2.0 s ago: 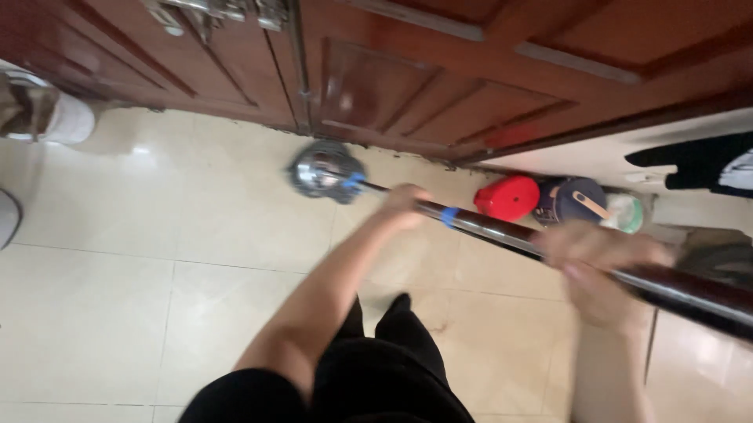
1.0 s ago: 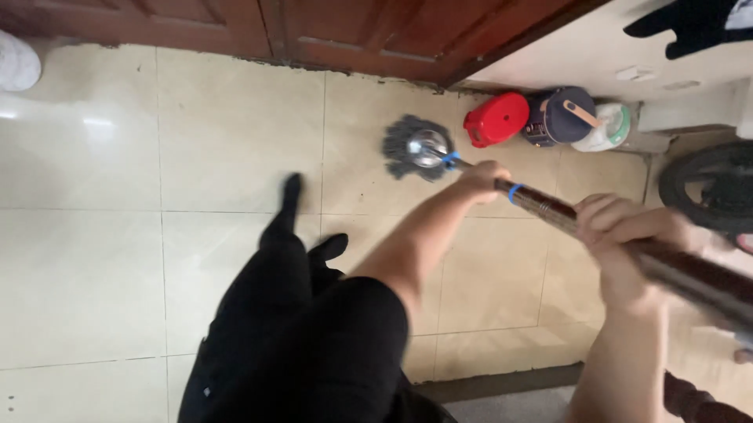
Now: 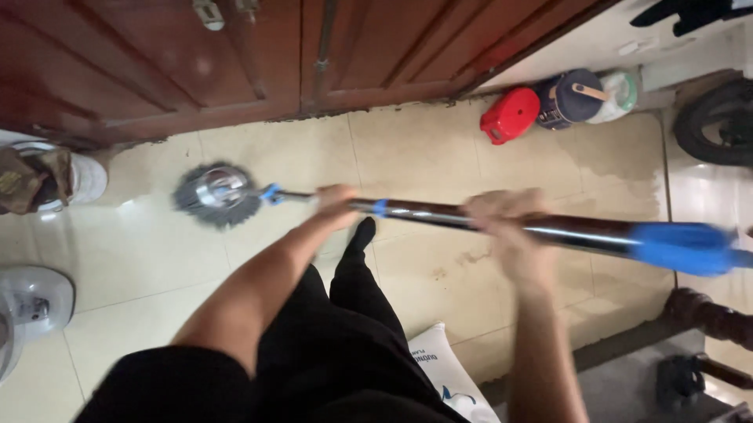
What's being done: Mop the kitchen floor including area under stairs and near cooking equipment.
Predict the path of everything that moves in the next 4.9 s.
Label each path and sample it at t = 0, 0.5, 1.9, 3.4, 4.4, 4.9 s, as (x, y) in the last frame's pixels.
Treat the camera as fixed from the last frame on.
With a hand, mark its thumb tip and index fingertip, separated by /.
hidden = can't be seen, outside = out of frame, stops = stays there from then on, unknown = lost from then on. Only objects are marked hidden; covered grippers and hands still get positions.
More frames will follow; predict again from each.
spin mop with metal and blue handle: (380, 208) (504, 166) (446, 163) (544, 258) (617, 306) (575, 326)
left hand: (358, 205)/(352, 209) (503, 160)/(496, 168) (428, 170)/(429, 170) (505, 242)/(504, 244) (586, 280)/(585, 283) (532, 299)/(537, 297)
right hand: (490, 227)/(507, 217) (577, 188)/(572, 195) (541, 184)/(556, 186) (710, 310)/(717, 317) outside (751, 408)/outside

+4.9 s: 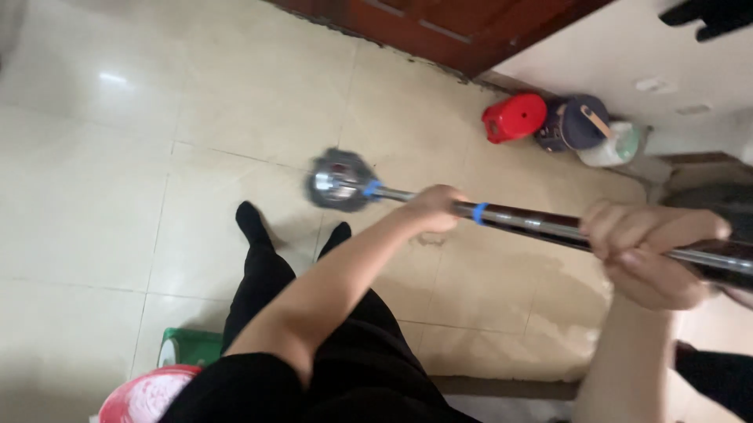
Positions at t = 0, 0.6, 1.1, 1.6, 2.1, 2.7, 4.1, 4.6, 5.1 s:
spin mop with metal and blue handle: (480, 213) (384, 184) (435, 237) (192, 142) (418, 171) (571, 314) (378, 250) outside (54, 274)
left hand: (454, 214)/(460, 216) (370, 184)/(372, 184) (438, 240)/(446, 239) (219, 149)/(224, 153) (394, 184)/(390, 184) (518, 300)/(515, 300) (371, 225)/(368, 223) (33, 124)/(14, 127) (135, 234)/(123, 239)
right hand: (626, 261)/(643, 253) (501, 195)/(520, 194) (487, 307)/(500, 319) (201, 164)/(228, 168) (534, 202)/(561, 213) (656, 372)/(659, 383) (355, 270)/(333, 267) outside outside

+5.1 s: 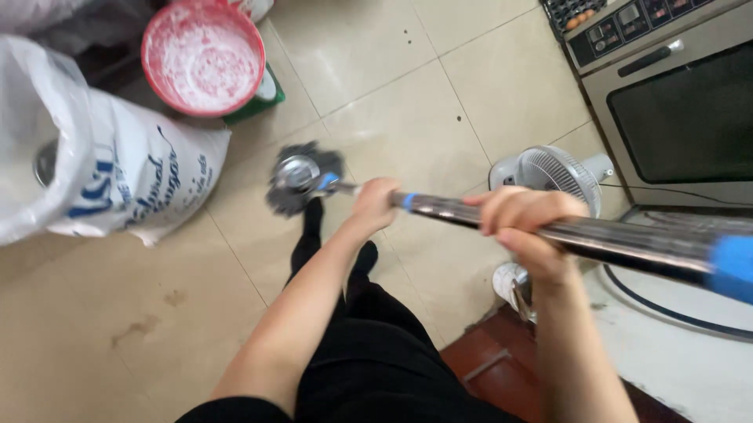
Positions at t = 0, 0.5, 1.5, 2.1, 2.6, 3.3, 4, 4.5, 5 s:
spin mop with metal and blue handle: (408, 201) (417, 101) (430, 117) (502, 145) (533, 264) (575, 289) (598, 313) (618, 409) outside
left hand: (389, 202)/(393, 196) (401, 128)/(401, 125) (404, 141)/(406, 139) (473, 153)/(476, 153) (484, 246)/(485, 245) (524, 268)/(533, 264) (554, 281)/(560, 281) (560, 368)/(565, 368) (590, 390)/(598, 399)
right hand: (503, 233)/(521, 233) (506, 71)/(528, 78) (541, 80)/(559, 92) (596, 170)/(606, 180) (684, 324)/(700, 333) (734, 367)/(737, 383) (736, 414)/outside outside outside

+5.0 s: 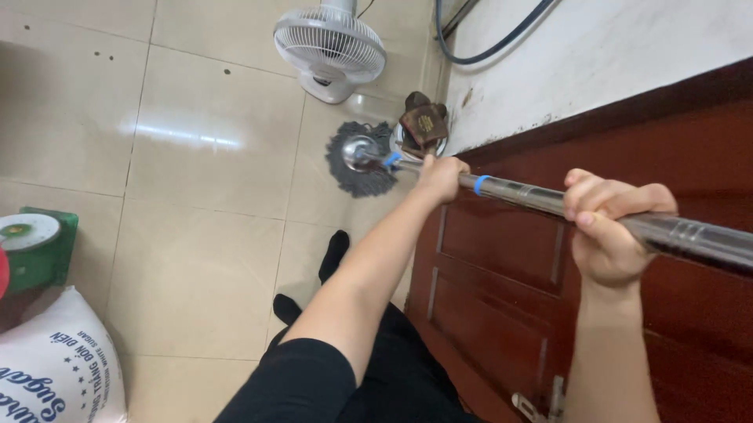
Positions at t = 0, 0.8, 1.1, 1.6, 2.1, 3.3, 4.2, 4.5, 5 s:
spin mop with metal and blue handle: (480, 184) (296, 98) (251, 59) outside outside outside outside outside outside
left hand: (455, 182)/(466, 181) (310, 119)/(295, 98) (278, 93)/(265, 77) (271, 46)/(275, 24) outside outside outside outside outside
right hand: (588, 204)/(614, 209) (336, 105)/(353, 110) (289, 58)/(309, 62) outside outside outside outside outside outside

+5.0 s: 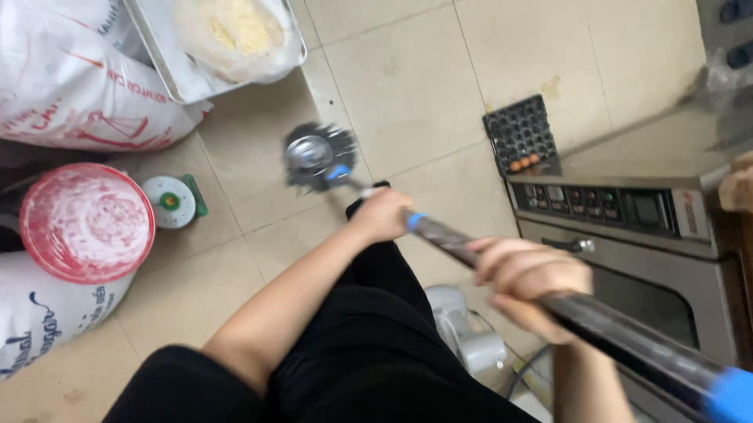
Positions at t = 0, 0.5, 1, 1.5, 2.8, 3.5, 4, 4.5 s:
spin mop with metal and blue handle: (414, 221) (458, 103) outside outside outside outside outside outside
left hand: (407, 223)/(404, 220) (433, 129)/(432, 128) (541, 38)/(540, 34) outside outside outside outside outside
right hand: (491, 299)/(519, 302) (586, 78)/(608, 83) outside outside outside outside outside outside

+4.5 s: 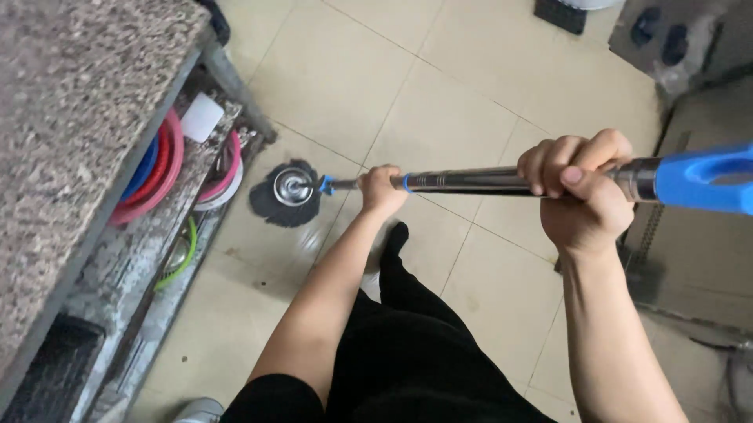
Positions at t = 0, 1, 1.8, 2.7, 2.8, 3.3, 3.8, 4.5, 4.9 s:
spin mop with metal and blue handle: (406, 182) outside outside outside outside outside outside outside outside
left hand: (406, 181)/(402, 184) outside outside outside outside outside outside outside outside
right hand: (572, 177)/(582, 191) outside outside outside outside outside outside outside outside

